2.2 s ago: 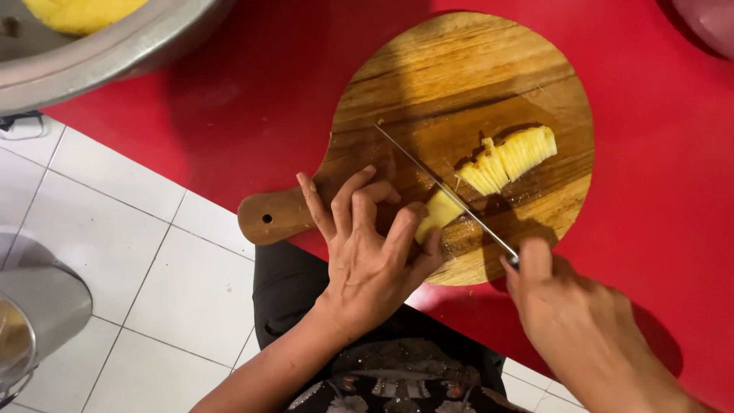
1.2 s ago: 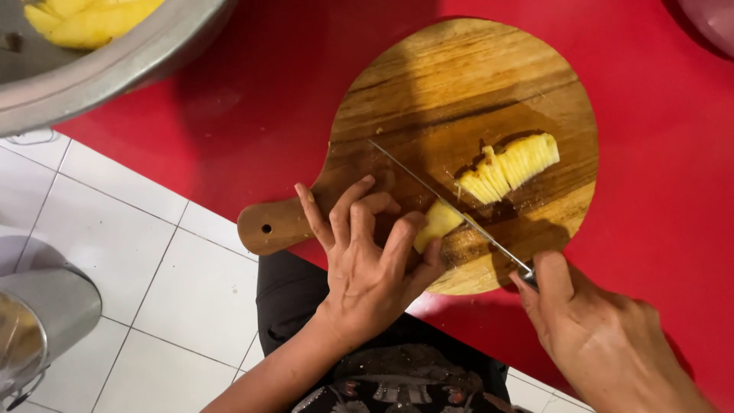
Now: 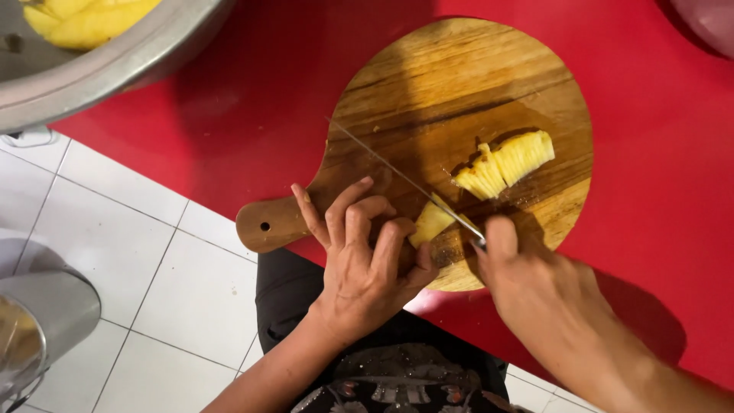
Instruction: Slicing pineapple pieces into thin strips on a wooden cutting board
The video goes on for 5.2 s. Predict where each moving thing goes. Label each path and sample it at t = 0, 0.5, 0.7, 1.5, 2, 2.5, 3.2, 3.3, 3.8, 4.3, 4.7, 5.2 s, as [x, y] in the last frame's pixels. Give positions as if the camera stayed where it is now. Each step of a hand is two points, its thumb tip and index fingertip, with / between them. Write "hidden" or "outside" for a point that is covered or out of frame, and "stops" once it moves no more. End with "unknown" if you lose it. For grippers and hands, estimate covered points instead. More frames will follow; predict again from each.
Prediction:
kitchen knife: [427, 195] [446, 209] [456, 211] [455, 222] [447, 195] [469, 210] [458, 193] [460, 208] [445, 199] [456, 210] [447, 203] [442, 196]
short pineapple chunk: [430, 223] [428, 223] [428, 223] [426, 225] [432, 226] [449, 215] [446, 217] [445, 218] [445, 216] [443, 221] stops
left hand: [418, 235]/[404, 234] [411, 239]/[399, 235] [409, 239]/[399, 235] [410, 239]/[400, 229] [416, 234]/[407, 229] [436, 227]/[420, 221] [431, 231]/[416, 228] [430, 230]/[416, 228] [430, 227]/[420, 224] [431, 231]/[416, 231] [432, 225]/[421, 226] [436, 237]/[416, 231]
right hand: [482, 257]/[501, 257] [502, 279]/[532, 282] [507, 288]/[534, 291] [511, 302]/[535, 296] [490, 264]/[526, 268] [520, 290]/[551, 281] [512, 274]/[534, 251] [516, 289]/[547, 295] [497, 268]/[520, 266] [512, 288]/[535, 266] [497, 283]/[523, 278] [496, 272]/[527, 270]

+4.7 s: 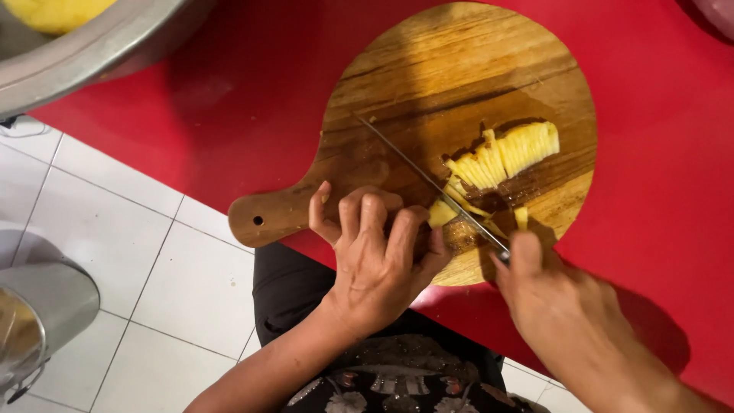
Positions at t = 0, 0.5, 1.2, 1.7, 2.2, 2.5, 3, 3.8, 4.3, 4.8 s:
kitchen knife: [445, 196] [439, 189] [428, 195] [444, 205] [422, 199] [428, 189] [443, 218] [419, 183] [452, 213] [494, 179]
short pineapple chunk: [440, 213] [439, 218] [437, 218] [437, 219] [435, 219] [434, 224] [430, 223] [423, 206] [429, 203] hidden
left hand: [429, 220]/[417, 221] [433, 231]/[412, 226] [432, 222]/[416, 222] [426, 227]/[410, 229] [427, 226]/[412, 228] [428, 229]/[406, 233] [426, 225]/[409, 229] [419, 218]/[411, 215] [422, 209]/[422, 210] [436, 188]/[423, 190]
right hand: [495, 278]/[521, 272] [494, 267]/[525, 265] [489, 251]/[503, 260] [501, 281]/[534, 284] [484, 262]/[501, 268] [479, 259]/[507, 257] [495, 299]/[521, 293] [471, 250]/[493, 247] [519, 298]/[528, 305] [552, 253]/[595, 253]

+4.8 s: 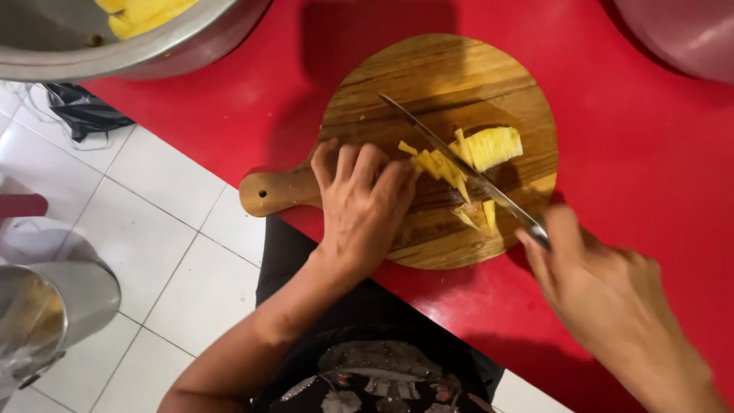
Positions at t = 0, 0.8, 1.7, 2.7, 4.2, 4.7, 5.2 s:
kitchen knife: [473, 176] [471, 174] [510, 126] [443, 191] [457, 200] [468, 200] [440, 159]
long pineapple wedge: hidden hidden hidden [266, 56] [424, 176] [427, 170] [424, 176]
pile of pineapple strips: [473, 154] [469, 150] [477, 124] stops
left hand: [414, 169]/[404, 171] [313, 128]/[319, 110] outside [259, 32]/[225, 31] [434, 177]/[419, 169] [437, 185]/[424, 154] [428, 191]/[423, 155]
right hand: [524, 243]/[562, 243] [529, 218]/[559, 202] [543, 184]/[576, 172] [488, 238]/[521, 225] [510, 260]/[535, 276] [518, 279]/[541, 269] [486, 226]/[509, 224]

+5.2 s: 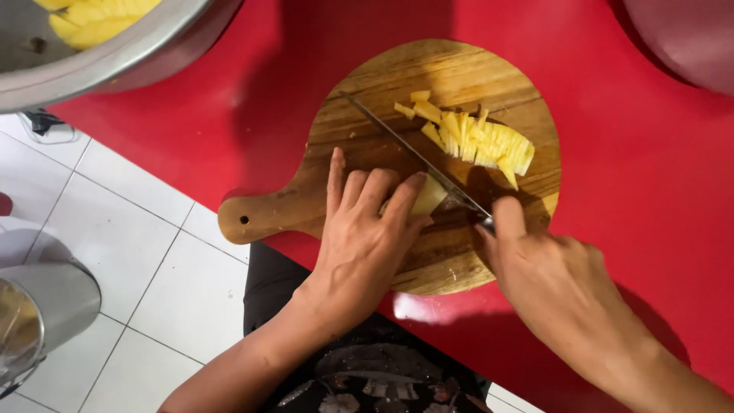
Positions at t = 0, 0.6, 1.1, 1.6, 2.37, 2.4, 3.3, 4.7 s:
kitchen knife: [436, 173] [453, 203] [450, 176] [440, 195] [460, 209] [462, 209] [431, 175] [459, 206]
left hand: [425, 214]/[420, 176] [427, 214]/[415, 190] [427, 214]/[409, 184] [427, 213]/[407, 193] [416, 231]/[395, 189] [415, 231]/[395, 189] [388, 231]/[394, 191] [402, 225]/[399, 196]
right hand: [484, 245]/[509, 245] [514, 268]/[527, 265] [504, 251]/[535, 259] [516, 258]/[517, 266] [516, 288]/[545, 283] [517, 287]/[546, 283] [487, 248]/[511, 247] [507, 286]/[537, 281]

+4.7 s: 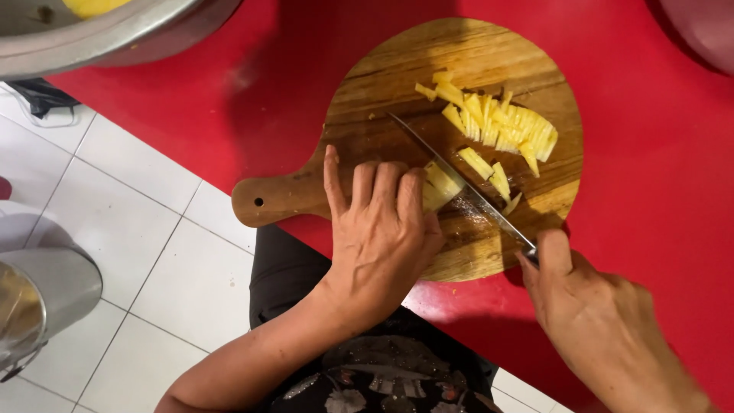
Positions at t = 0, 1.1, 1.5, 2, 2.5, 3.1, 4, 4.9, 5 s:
kitchen knife: [473, 193] [464, 196] [440, 174] [448, 179] [428, 145] [477, 183] [485, 189] [450, 138] [449, 134]
long pineapple wedge: [436, 188] [429, 192] [425, 185] [435, 200] [445, 213] [442, 214] [445, 220] stops
left hand: [418, 210]/[417, 180] [410, 208]/[410, 181] [408, 194]/[406, 174] [425, 218]/[422, 184] [431, 227]/[433, 193] [442, 232]/[422, 167] [441, 157]/[427, 156] [444, 160]/[431, 164] [443, 167]/[430, 169]
right hand: [520, 274]/[552, 269] [522, 281]/[556, 280] [512, 235]/[517, 238] [502, 272]/[515, 276] [479, 222]/[487, 229] [521, 268]/[549, 265] [527, 274]/[551, 279] [510, 212]/[507, 212] [510, 209]/[512, 209]

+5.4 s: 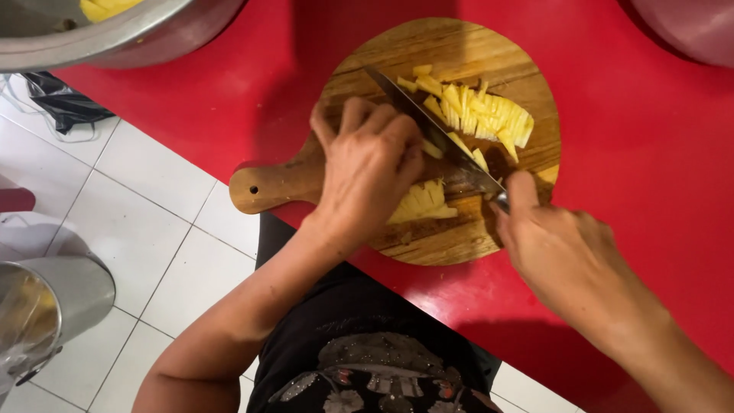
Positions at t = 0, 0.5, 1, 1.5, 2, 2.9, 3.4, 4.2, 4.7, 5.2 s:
kitchen knife: [447, 147] [456, 158] [434, 128] [450, 161] [449, 198] [442, 185] [439, 191] [448, 196] [417, 171] [438, 198]
long pineapple wedge: [420, 203] [420, 203] [420, 203] [416, 200] [406, 192] [405, 186] [403, 186] stops
left hand: [417, 148]/[410, 145] [427, 151]/[415, 148] [430, 148]/[417, 149] [412, 213]/[393, 183] [395, 214]/[380, 191] [372, 211]/[378, 194] [372, 198]/[378, 194] [377, 201]/[381, 186] stops
right hand: [497, 222]/[515, 227] [507, 235]/[535, 230] [485, 202]/[497, 206] [501, 230]/[524, 234] [496, 280]/[521, 280] [496, 259]/[520, 258] [493, 263]/[508, 255] [499, 273]/[529, 262] [470, 236]/[490, 227] [492, 271]/[519, 262]

